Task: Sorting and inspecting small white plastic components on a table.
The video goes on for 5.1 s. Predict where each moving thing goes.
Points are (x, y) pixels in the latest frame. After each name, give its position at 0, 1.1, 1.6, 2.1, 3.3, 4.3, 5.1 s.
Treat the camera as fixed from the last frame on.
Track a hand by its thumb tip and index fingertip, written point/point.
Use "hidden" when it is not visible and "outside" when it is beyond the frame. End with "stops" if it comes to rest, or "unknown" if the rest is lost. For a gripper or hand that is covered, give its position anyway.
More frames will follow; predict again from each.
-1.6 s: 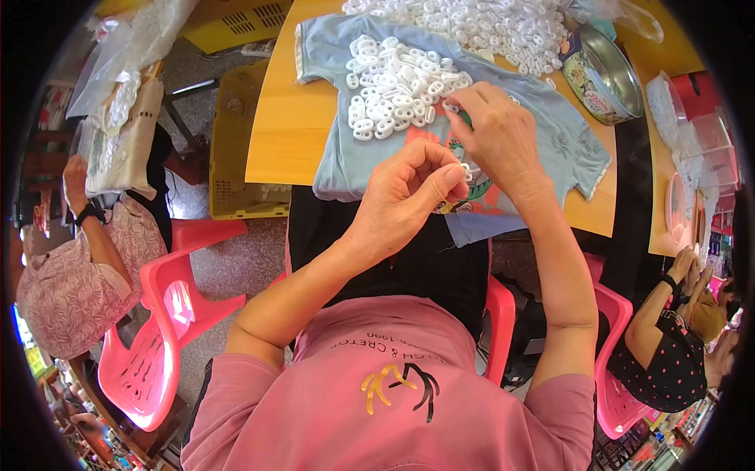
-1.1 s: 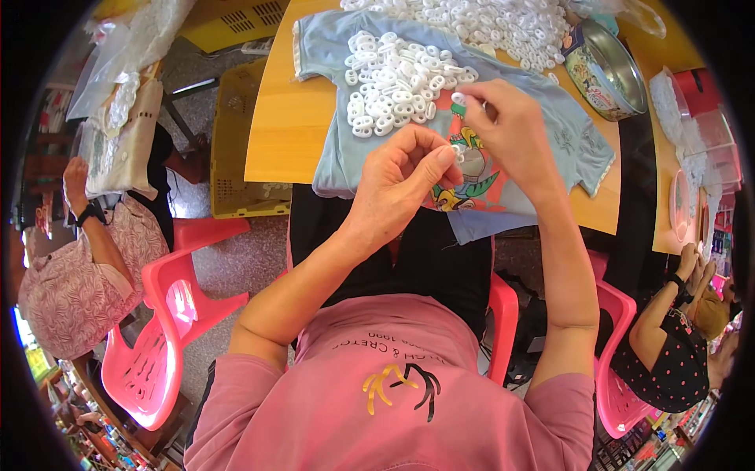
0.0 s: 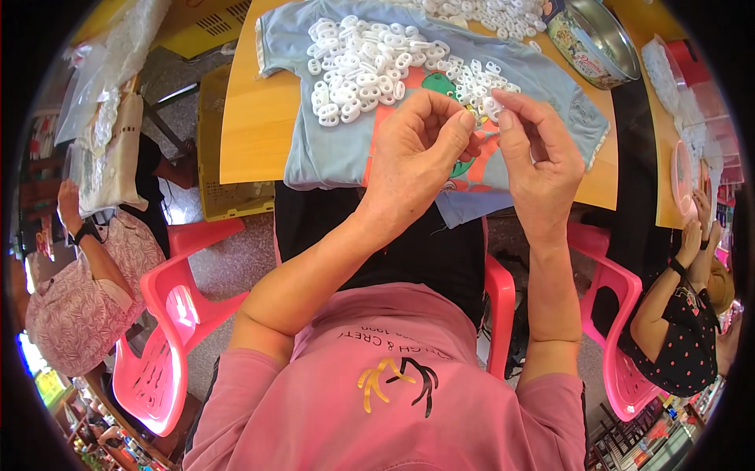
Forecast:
white oval plastic cord lock shell: (494, 110) (484, 112) (417, 130) (291, 94) hidden hidden hidden
left hand: (471, 113)/(465, 120) (458, 121)/(472, 113) (408, 139)/(453, 131) (271, 101)/(302, 77) (422, 123)/(432, 108) (519, 121)/(509, 113) (507, 128)/(503, 124)
right hand: (507, 116)/(502, 94) (499, 123)/(497, 90) (439, 142)/(468, 74) (452, 127)/(459, 77) (549, 117)/(553, 114) (540, 125)/(545, 119) (544, 120)/(536, 105)

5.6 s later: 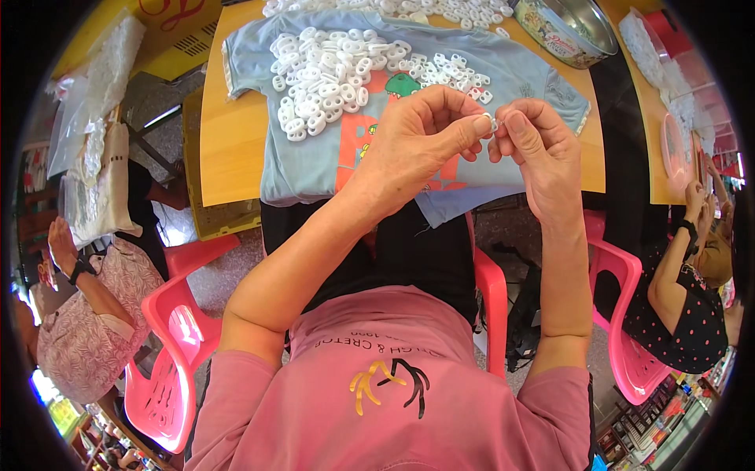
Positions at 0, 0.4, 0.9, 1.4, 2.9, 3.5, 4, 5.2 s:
small white plastic cord lock insert: (490, 121) (489, 123) (490, 120) (482, 118) (484, 137) (453, 140) (172, 175) hidden
left hand: (488, 121)/(482, 122) (489, 124)/(479, 125) (489, 124)/(479, 121) (484, 122)/(475, 122) (481, 140)/(471, 143) (447, 144)/(444, 149) (171, 180)/(172, 177) (432, 173)/(450, 151)
right hand: (516, 116)/(503, 114) (509, 118)/(498, 116) (515, 114)/(504, 112) (499, 117)/(492, 115) (492, 142)/(498, 143) (461, 143)/(460, 141) (501, 97)/(503, 91) (467, 149)/(461, 135)

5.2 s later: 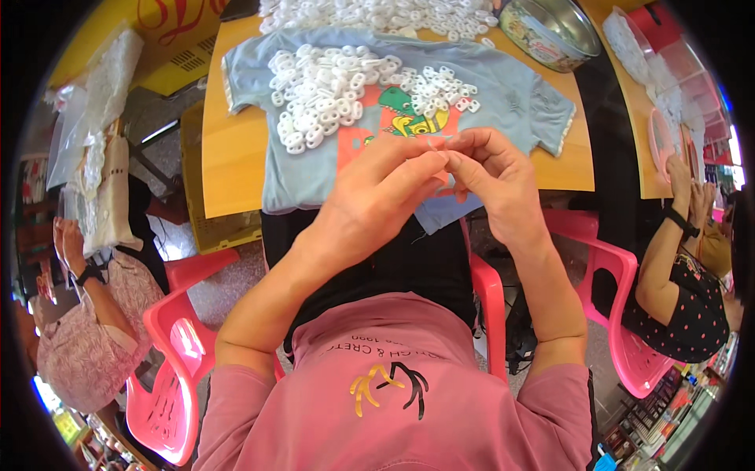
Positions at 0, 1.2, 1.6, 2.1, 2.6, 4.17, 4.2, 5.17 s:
small white plastic cord lock insert: (441, 141) (464, 147) (461, 138) (468, 134) (480, 133) (460, 126) (460, 127) (467, 127)
left hand: (424, 179)/(439, 156) (461, 152)/(458, 149) (456, 140)/(455, 140) (466, 136)/(465, 136) (477, 136)/(475, 135) (457, 124)/(456, 129) stops
right hand: (456, 155)/(450, 142) (527, 114)/(534, 112) (533, 116)/(534, 115) (535, 114)/(523, 105) (508, 134)/(496, 128) (494, 124)/(478, 111) (493, 124)/(478, 111) (482, 126)/(480, 127)

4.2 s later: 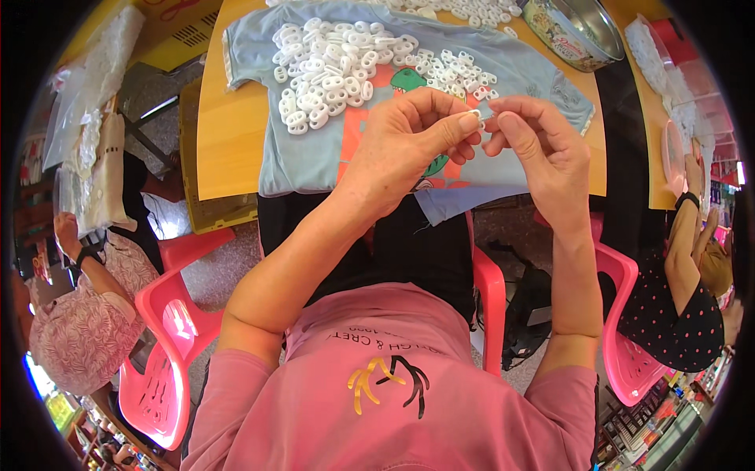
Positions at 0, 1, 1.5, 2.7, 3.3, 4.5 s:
small white plastic cord lock insert: (477, 118) (483, 118) (403, 137) (421, 115) (429, 110) (437, 106)
white oval plastic cord lock shell: hidden hidden hidden (442, 109) (460, 100) (447, 103)
left hand: (475, 115)/(472, 120) (478, 118)/(474, 121) (394, 142)/(395, 140) (417, 124)/(418, 112) (426, 115)/(425, 111) (435, 111)/(438, 117)
right hand: (512, 118)/(497, 102) (499, 118)/(497, 119) (427, 135)/(427, 136) (453, 105)/(441, 87) (470, 112)/(460, 83) (458, 114)/(446, 89)

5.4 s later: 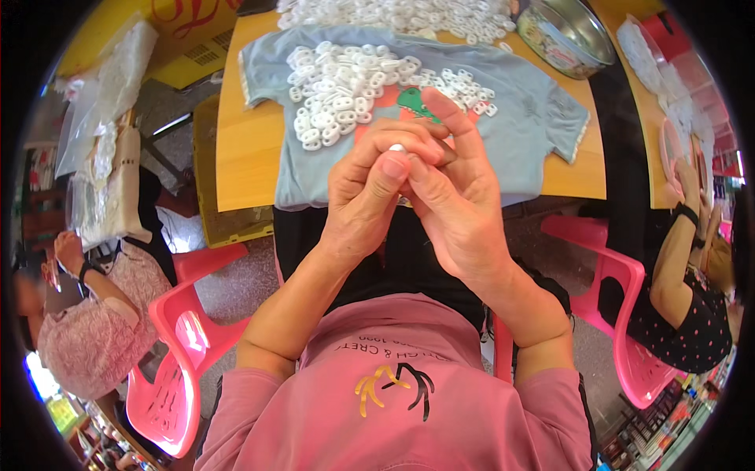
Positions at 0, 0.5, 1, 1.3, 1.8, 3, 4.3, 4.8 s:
white oval plastic cord lock shell: (396, 148) (186, 140) hidden hidden hidden hidden hidden hidden
small white plastic cord lock insert: hidden hidden (496, 111) (502, 119) (513, 133) (496, 159) (491, 136) (489, 133)
left hand: (401, 164)/(433, 154) (191, 139)/(187, 130) (233, 129)/(213, 103) (423, 149)/(432, 118) (497, 147)/(507, 125) (490, 162)/(493, 156) (488, 138)/(484, 139) (487, 133)/(483, 137)
right hand: (419, 160)/(432, 94) (547, 120)/(540, 96) (512, 118)/(514, 110) (507, 115)/(512, 106) (524, 141)/(517, 127) (542, 120)/(541, 114) (506, 135)/(499, 130) (507, 131)/(498, 129)

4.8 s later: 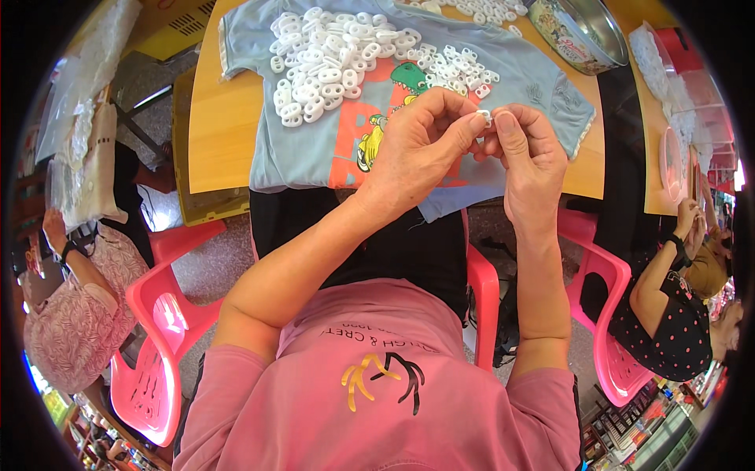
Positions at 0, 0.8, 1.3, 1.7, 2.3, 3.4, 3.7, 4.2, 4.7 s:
small white plastic cord lock insert: (484, 117) (477, 111) (483, 117) (481, 118) (485, 104) (372, 112) (414, 108) (435, 111) (445, 110)
white oval plastic cord lock shell: hidden hidden hidden hidden hidden (393, 96) (443, 101) (464, 105) (467, 109)
left hand: (483, 118)/(478, 121) (476, 116)/(471, 118) (482, 120)/(474, 122) (481, 117)/(475, 122) (472, 113)/(473, 110) (349, 120)/(362, 113) (401, 115)/(407, 111) (427, 114)/(429, 111) (437, 114)/(440, 113)
right hand: (506, 117)/(495, 114) (493, 117)/(487, 114) (504, 116)/(505, 112) (489, 117)/(495, 116) (501, 81)/(489, 81) (405, 106)/(405, 90) (451, 111)/(446, 91) (481, 112)/(463, 93) (487, 117)/(473, 95)

